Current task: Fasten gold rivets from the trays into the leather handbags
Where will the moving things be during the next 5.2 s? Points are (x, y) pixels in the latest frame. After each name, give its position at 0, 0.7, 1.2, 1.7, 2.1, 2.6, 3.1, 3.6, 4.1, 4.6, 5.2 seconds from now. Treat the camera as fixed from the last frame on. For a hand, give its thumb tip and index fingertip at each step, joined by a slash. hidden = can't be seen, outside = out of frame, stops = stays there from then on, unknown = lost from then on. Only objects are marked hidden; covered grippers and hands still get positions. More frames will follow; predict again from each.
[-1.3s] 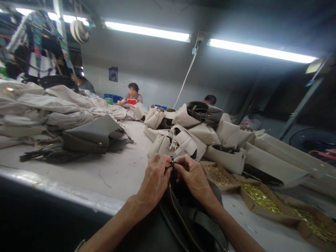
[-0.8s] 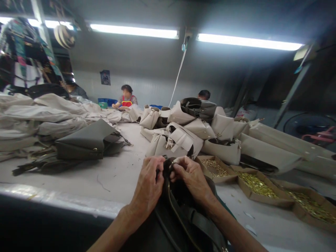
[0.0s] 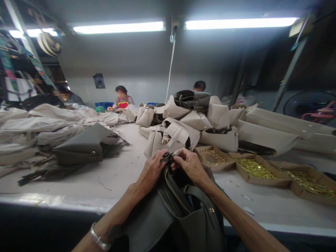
dark olive leather handbag: (171, 209) (167, 208) (167, 208) (167, 210) (166, 209) (166, 211) (166, 211) (167, 212) (170, 215) (168, 215) (167, 218)
left hand: (165, 160)/(168, 152) (164, 151)/(168, 150) (163, 151)/(168, 149) (163, 152)/(168, 151) (162, 152)/(167, 151) (163, 153)/(168, 153) (163, 154)/(168, 153) (165, 156)/(169, 154) (167, 162)/(165, 156) (164, 159)/(163, 160) (164, 159)/(162, 162)
right hand: (173, 157)/(175, 157) (169, 162)/(169, 163) (170, 159)/(170, 160) (169, 162)/(166, 163) (168, 163)/(166, 163) (169, 163)/(167, 165) (168, 163)/(168, 164) (169, 163)/(173, 165) (171, 166)/(171, 166) (167, 176)/(164, 171) (165, 177)/(164, 163)

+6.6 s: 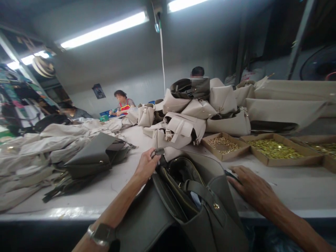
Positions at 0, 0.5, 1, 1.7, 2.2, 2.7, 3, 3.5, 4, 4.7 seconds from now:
dark olive leather handbag: (181, 204) (178, 204) (175, 204) (171, 209) (154, 234) outside (130, 251) (142, 236) outside (144, 231)
left hand: (161, 155)/(163, 154) (158, 156)/(160, 155) (157, 156)/(157, 159) (147, 160)/(154, 160) (123, 211)/(146, 231) outside (111, 235)/(121, 228) (146, 202)/(156, 197) (128, 211)/(136, 211) (143, 183)/(148, 189)
right hand: (228, 178)/(227, 173) (220, 164)/(218, 163) (212, 155)/(208, 156) (175, 153)/(171, 156) (182, 209)/(165, 191) outside/(166, 241) (166, 249)/(143, 225) (162, 191)/(154, 180) (147, 197)/(142, 194) (162, 171)/(155, 176)

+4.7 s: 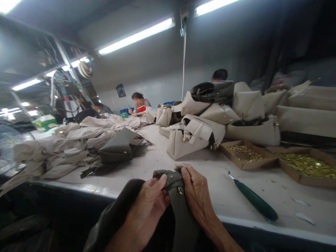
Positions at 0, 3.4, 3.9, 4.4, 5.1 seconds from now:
dark olive leather handbag: (168, 213) hidden hidden (190, 194) (186, 204)
small gold rivet: hidden hidden hidden (200, 158) (187, 169)
right hand: (183, 168)/(176, 171) (235, 155)/(237, 153) (237, 149)/(236, 150) (201, 158)/(200, 158) (188, 170)/(190, 172)

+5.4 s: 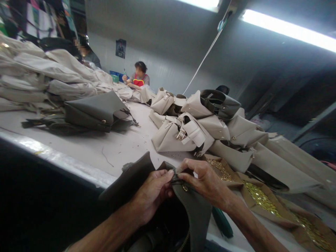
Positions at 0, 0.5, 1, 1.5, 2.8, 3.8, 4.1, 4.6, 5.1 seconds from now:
dark olive leather handbag: (168, 213) (168, 214) (168, 216) (167, 214) (167, 219) (168, 220) (166, 221) (168, 221) (167, 224)
right hand: (178, 174)/(179, 177) (178, 173)/(178, 176) (178, 173)/(179, 178) (178, 170)/(178, 176) (173, 168)/(182, 177) (173, 171)/(181, 177) (175, 171)/(176, 174) (181, 174)/(180, 181) (176, 173)/(173, 175)

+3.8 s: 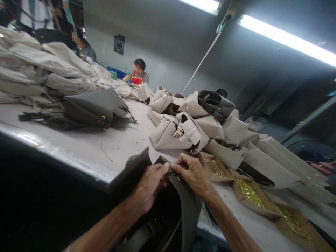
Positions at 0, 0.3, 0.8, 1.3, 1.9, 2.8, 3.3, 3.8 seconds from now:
dark olive leather handbag: (165, 209) (164, 210) (165, 210) (164, 212) (164, 220) (166, 221) (163, 212) (163, 209)
left hand: (173, 164)/(173, 172) (172, 165)/(172, 173) (175, 165)/(172, 175) (175, 165)/(174, 175) (173, 178)/(175, 180) (176, 179)/(173, 179) (171, 167)/(172, 166) (169, 167)/(170, 165)
right hand: (171, 166)/(178, 172) (173, 165)/(173, 169) (177, 168)/(176, 175) (173, 167)/(171, 170) (174, 173)/(172, 174) (178, 168)/(176, 169) (175, 163)/(175, 165) (173, 163)/(172, 166)

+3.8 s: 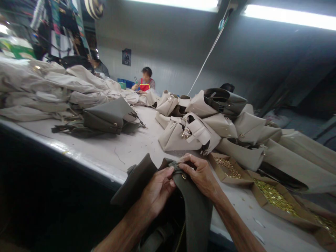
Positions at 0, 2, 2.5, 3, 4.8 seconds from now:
right hand: (180, 163)/(180, 166) (178, 157)/(176, 160) (176, 163)/(179, 164) (175, 162)/(179, 164) (179, 160)/(176, 160)

